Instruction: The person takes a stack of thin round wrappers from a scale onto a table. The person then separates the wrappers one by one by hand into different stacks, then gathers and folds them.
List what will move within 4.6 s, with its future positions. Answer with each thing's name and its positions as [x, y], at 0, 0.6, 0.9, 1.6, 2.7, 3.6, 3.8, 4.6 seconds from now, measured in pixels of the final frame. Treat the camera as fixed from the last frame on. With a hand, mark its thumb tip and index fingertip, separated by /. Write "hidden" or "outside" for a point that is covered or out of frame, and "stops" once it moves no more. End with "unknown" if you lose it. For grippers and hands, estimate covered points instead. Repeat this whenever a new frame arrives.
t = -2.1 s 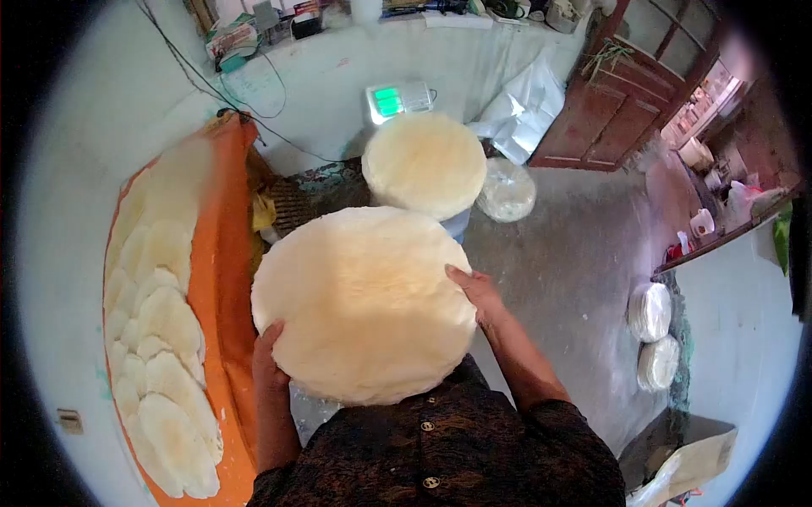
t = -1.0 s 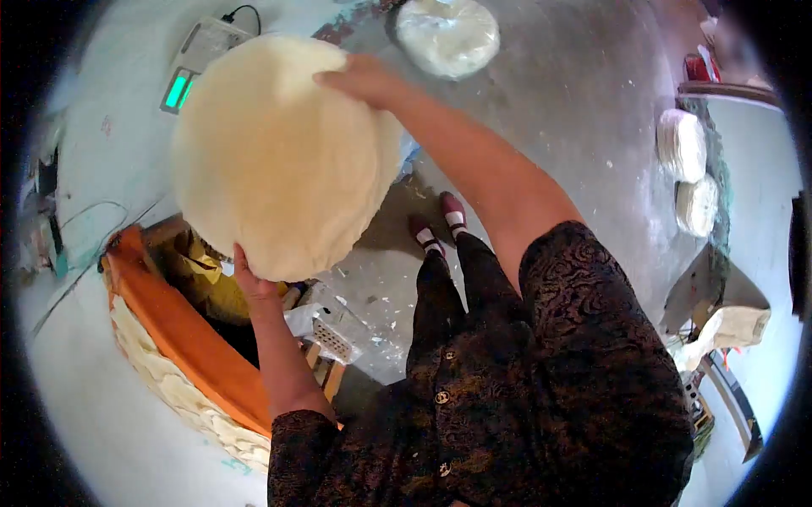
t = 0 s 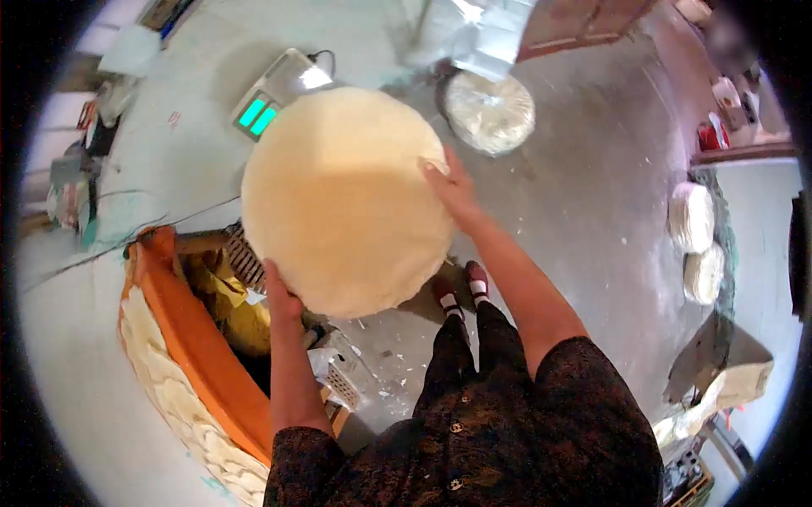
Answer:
stack of round wrappers: [348, 203] [346, 204] [345, 203] [313, 208] [313, 208] [313, 208] [313, 208] hidden
left hand: [269, 261]/[286, 252] [365, 287]/[334, 255] [367, 287]/[334, 256] [433, 416]/[414, 407] outside outside outside outside
right hand: [428, 166]/[445, 150] [322, 156]/[322, 114] [323, 154]/[327, 117] [408, 389]/[402, 368] outside outside outside outside

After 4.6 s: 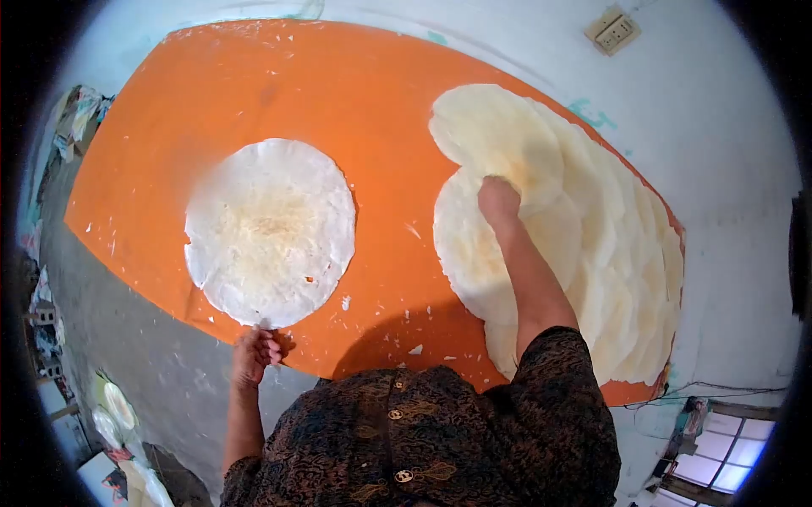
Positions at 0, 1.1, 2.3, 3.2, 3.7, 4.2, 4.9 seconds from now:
thin round wrapper: hidden [371, 273] [231, 184] [212, 192] [212, 192] hidden hidden
thin round wrapper: [496, 139] [406, 269] [301, 23] [308, 198] stops
thin round wrapper: hidden hidden hidden hidden [424, 288] [237, 212] [197, 227]
thin round wrapper: [480, 241] [480, 241] [480, 241] [473, 272] [470, 280] [505, 179] [322, 280]
left hand: [254, 324]/[272, 338] [370, 301]/[374, 248] [182, 209]/[195, 205] [409, 285]/[418, 288] [411, 281]/[417, 273] [184, 244]/[192, 240] [199, 325]/[201, 319]
right hand: [487, 188]/[491, 184] [377, 289]/[375, 275] [343, 96]/[335, 83] [444, 305]/[446, 297] [446, 292]/[444, 284] [570, 162]/[563, 156] [425, 312]/[443, 286]

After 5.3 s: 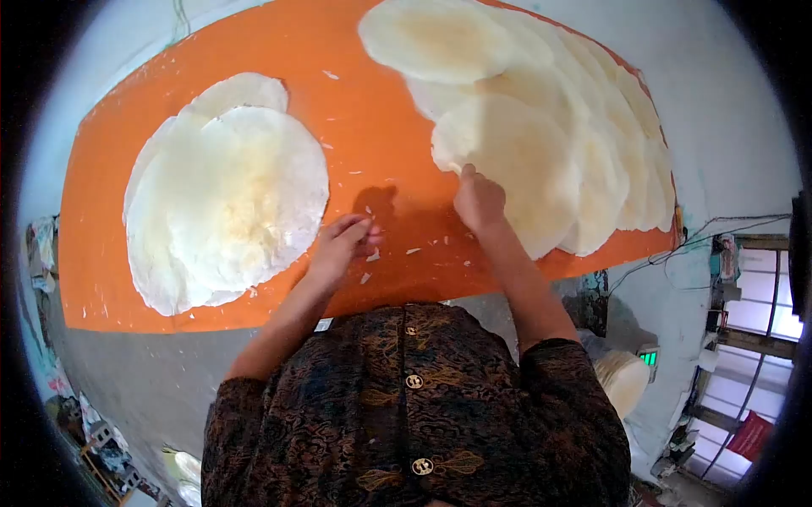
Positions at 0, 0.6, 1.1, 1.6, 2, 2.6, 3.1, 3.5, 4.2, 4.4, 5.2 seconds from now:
thin round wrapper: hidden [433, 185] [291, 121] [226, 165] [247, 204] stops
thin round wrapper: [507, 171] [487, 185] [452, 63] [166, 75] [189, 134] stops
thin round wrapper: hidden hidden hidden hidden hidden hidden [268, 184] [279, 207] [151, 158] [165, 185] hidden
thin round wrapper: [435, 38] [435, 38] [435, 38] [435, 38] [435, 38] [436, 34] [343, 157] [363, 168] [427, 43] [439, 13] [210, 189]
left hand: [365, 220]/[371, 220] [449, 195]/[452, 194] [214, 148]/[225, 139] [192, 220]/[196, 220] [203, 248]/[205, 247] [284, 243]/[290, 244] [261, 179]/[255, 146] [266, 213]/[258, 174] [116, 211]/[124, 202] [157, 244]/[162, 239] [239, 326]/[250, 321]
right hand: [465, 188]/[470, 174] [449, 193]/[442, 189] [531, 4]/[527, 12] [165, 120]/[163, 118] [347, 87]/[349, 65] [415, 47]/[414, 47] [254, 166]/[258, 165] [268, 178]/[276, 165] outside outside [216, 239]/[203, 235]

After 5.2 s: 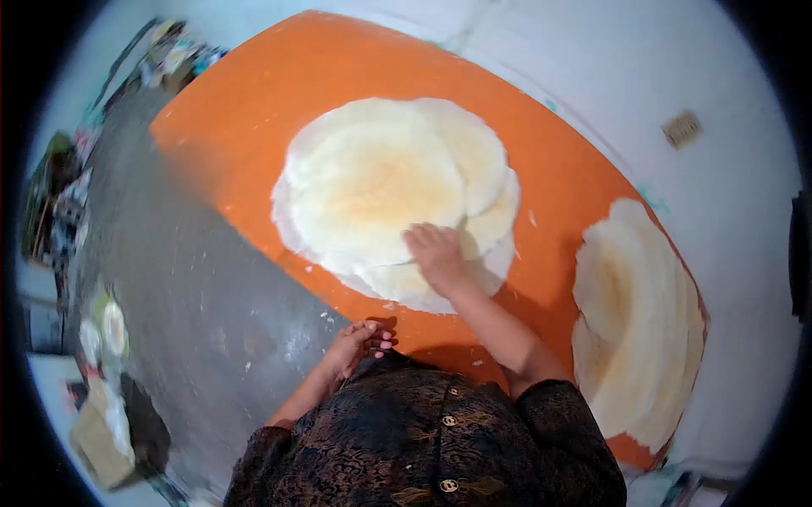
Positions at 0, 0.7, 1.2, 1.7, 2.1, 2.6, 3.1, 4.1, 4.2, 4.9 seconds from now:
thin round wrapper: [376, 184] [325, 177] [325, 177] [325, 177] hidden hidden hidden hidden hidden hidden
thin round wrapper: [609, 279] [615, 281] [584, 298] [500, 238] [437, 222] [435, 217] [435, 217] [435, 217] [435, 217] hidden
thin round wrapper: hidden hidden [628, 284] [628, 284] [628, 284] [628, 278] [647, 233] [494, 203] stops
thin round wrapper: hidden hidden hidden hidden [623, 353] [623, 353] [623, 353] [623, 353] [621, 335] [591, 325]
left hand: [370, 323]/[380, 327] [507, 364]/[508, 364] [562, 350]/[548, 314] [463, 227]/[466, 224] [427, 220]/[414, 182] [464, 269]/[455, 231] unknown
right hand: [418, 250]/[410, 236] [582, 309]/[590, 293] [596, 279]/[594, 275] [588, 293]/[584, 283] [591, 322]/[600, 313] [608, 321]/[617, 308] [669, 202]/[667, 200] [572, 333]/[592, 317] [577, 353]/[594, 339] [541, 349]/[545, 342]

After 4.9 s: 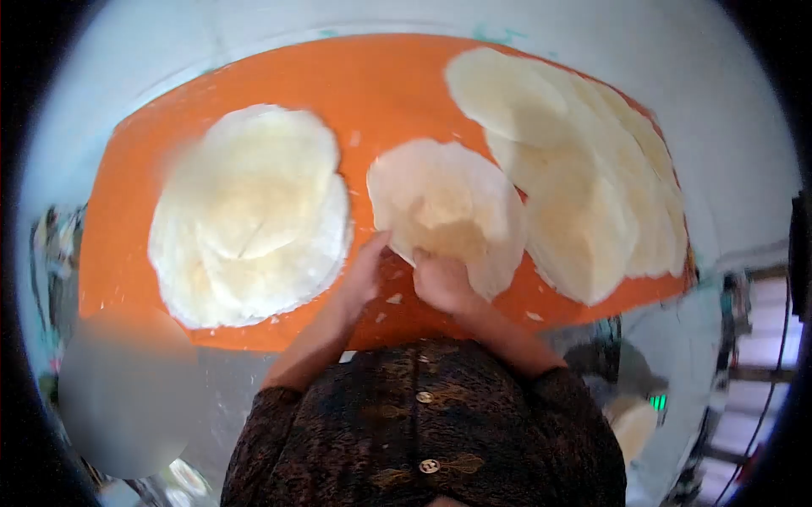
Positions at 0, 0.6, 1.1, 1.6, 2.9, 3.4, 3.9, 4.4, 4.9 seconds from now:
thin round wrapper: [447, 215] [235, 132] [209, 202] [207, 201] [207, 201] [207, 201] hidden hidden hidden
thin round wrapper: hidden hidden hidden hidden [366, 220] [308, 234] [210, 244] [178, 283] hidden
thin round wrapper: [504, 95] [504, 95] [504, 95] [509, 90] [424, 236] [439, 191] [474, 141] [240, 209] [250, 237]
left hand: [390, 234]/[404, 237] [179, 197]/[189, 182] [197, 256]/[202, 265] [416, 282]/[402, 249] [385, 259]/[367, 224] [275, 211]/[289, 208] [194, 299]/[200, 291] [208, 342]/[217, 337] [318, 353]/[325, 347]
right hand: [421, 272]/[423, 261] [419, 283]/[429, 257] [433, 249]/[441, 232] [511, 146]/[521, 130] [379, 223]/[374, 241] [492, 175]/[480, 174] [510, 69]/[505, 52] [272, 263]/[249, 259] [312, 297]/[291, 277]

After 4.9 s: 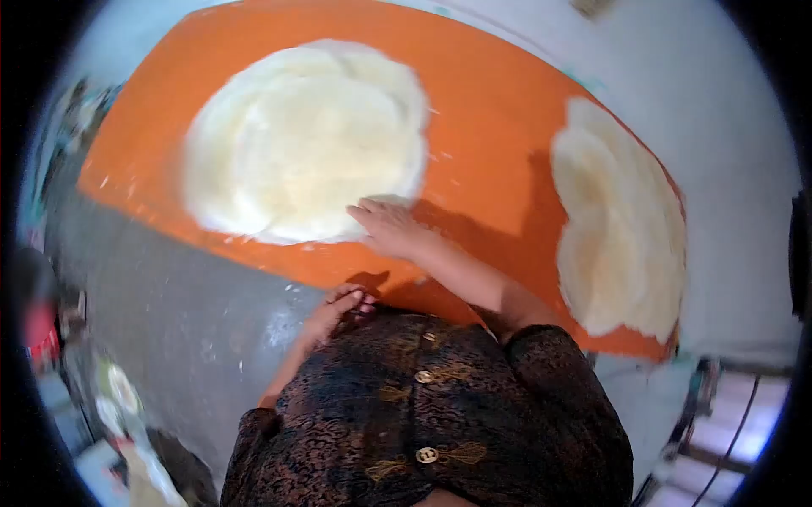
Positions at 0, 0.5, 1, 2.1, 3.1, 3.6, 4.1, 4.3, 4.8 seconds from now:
thin round wrapper: [324, 155] [350, 147] [350, 147] [350, 147] [350, 147] hidden hidden hidden hidden
thin round wrapper: hidden hidden [562, 254] [594, 266] [260, 127] [229, 155] [229, 155] [229, 155] hidden
thin round wrapper: [599, 273] [594, 267] [596, 265] [623, 264] [571, 135] [303, 95] stops
left hand: [359, 293]/[365, 290] [545, 264]/[543, 267] [567, 265]/[567, 265] [599, 242]/[595, 242] [206, 181]/[207, 179] [211, 215]/[208, 208] [320, 245]/[323, 241] [376, 245]/[379, 246] [469, 253]/[470, 255]
right hand: [369, 236]/[355, 209] [568, 297]/[584, 277] [579, 302]/[596, 278] [637, 299]/[635, 289] [608, 133]/[608, 125] [288, 119]/[283, 103] [417, 131]/[423, 113] [552, 201]/[570, 188] [588, 219]/[589, 210]

